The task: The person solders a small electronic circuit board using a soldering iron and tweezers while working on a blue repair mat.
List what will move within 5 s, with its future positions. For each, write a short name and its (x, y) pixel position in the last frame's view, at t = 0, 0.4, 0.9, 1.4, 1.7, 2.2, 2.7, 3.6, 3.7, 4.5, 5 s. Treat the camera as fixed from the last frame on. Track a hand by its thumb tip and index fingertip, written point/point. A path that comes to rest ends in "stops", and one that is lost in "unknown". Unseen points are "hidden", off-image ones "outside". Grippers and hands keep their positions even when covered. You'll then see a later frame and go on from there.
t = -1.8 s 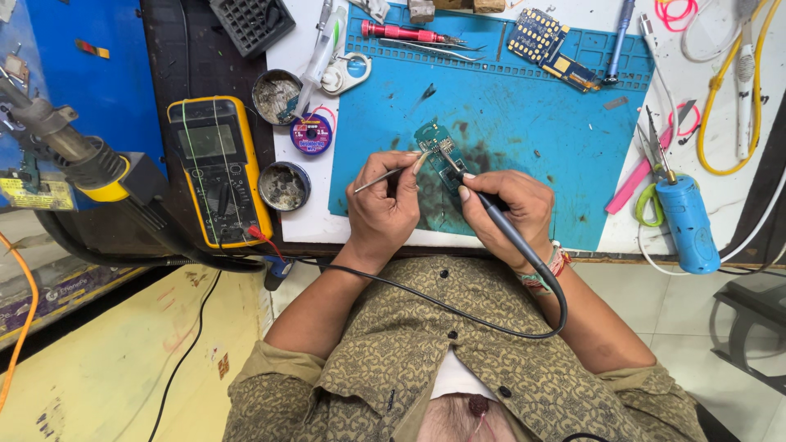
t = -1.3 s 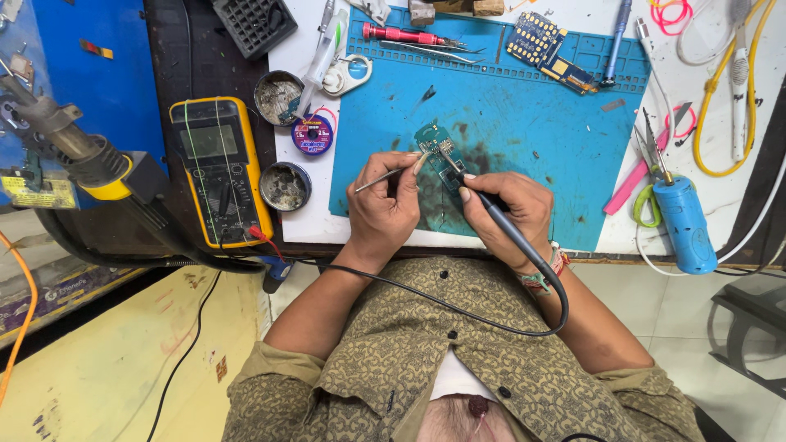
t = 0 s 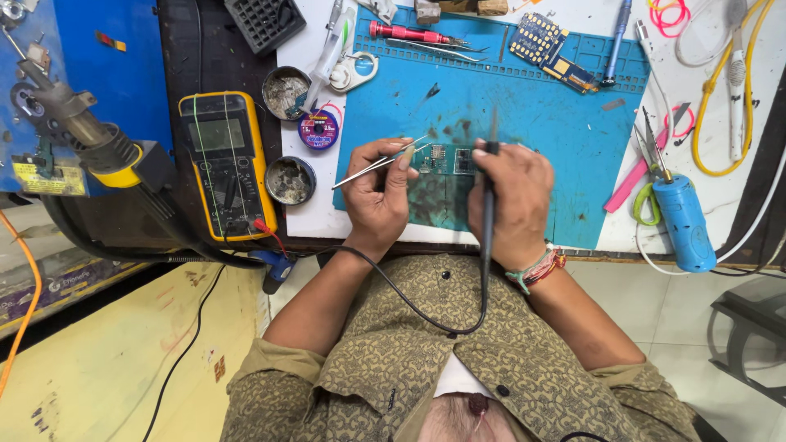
black soldering iron: (489, 203) (479, 204) (484, 205) (473, 195) (487, 189) (500, 208) (497, 226) stops
metal tweezers: (377, 165) (392, 175) (391, 175) (392, 176) (391, 179) (403, 173) (409, 173) stops
green circuit board: (450, 160) (451, 161) (452, 147) (441, 131) (441, 129) (443, 133) stops
left hand: (405, 159)/(396, 149) (420, 162)/(412, 155) (420, 164)/(413, 156) (421, 166)/(416, 160) (420, 171)/(415, 165) (425, 167)/(422, 159) (431, 166)/(428, 159) stops
right hand: (476, 180)/(478, 156) (466, 190)/(471, 163) (471, 186)/(474, 157) (458, 192)/(462, 150) (467, 181)/(477, 144) (480, 184)/(484, 159) (477, 203)/(481, 190) stops

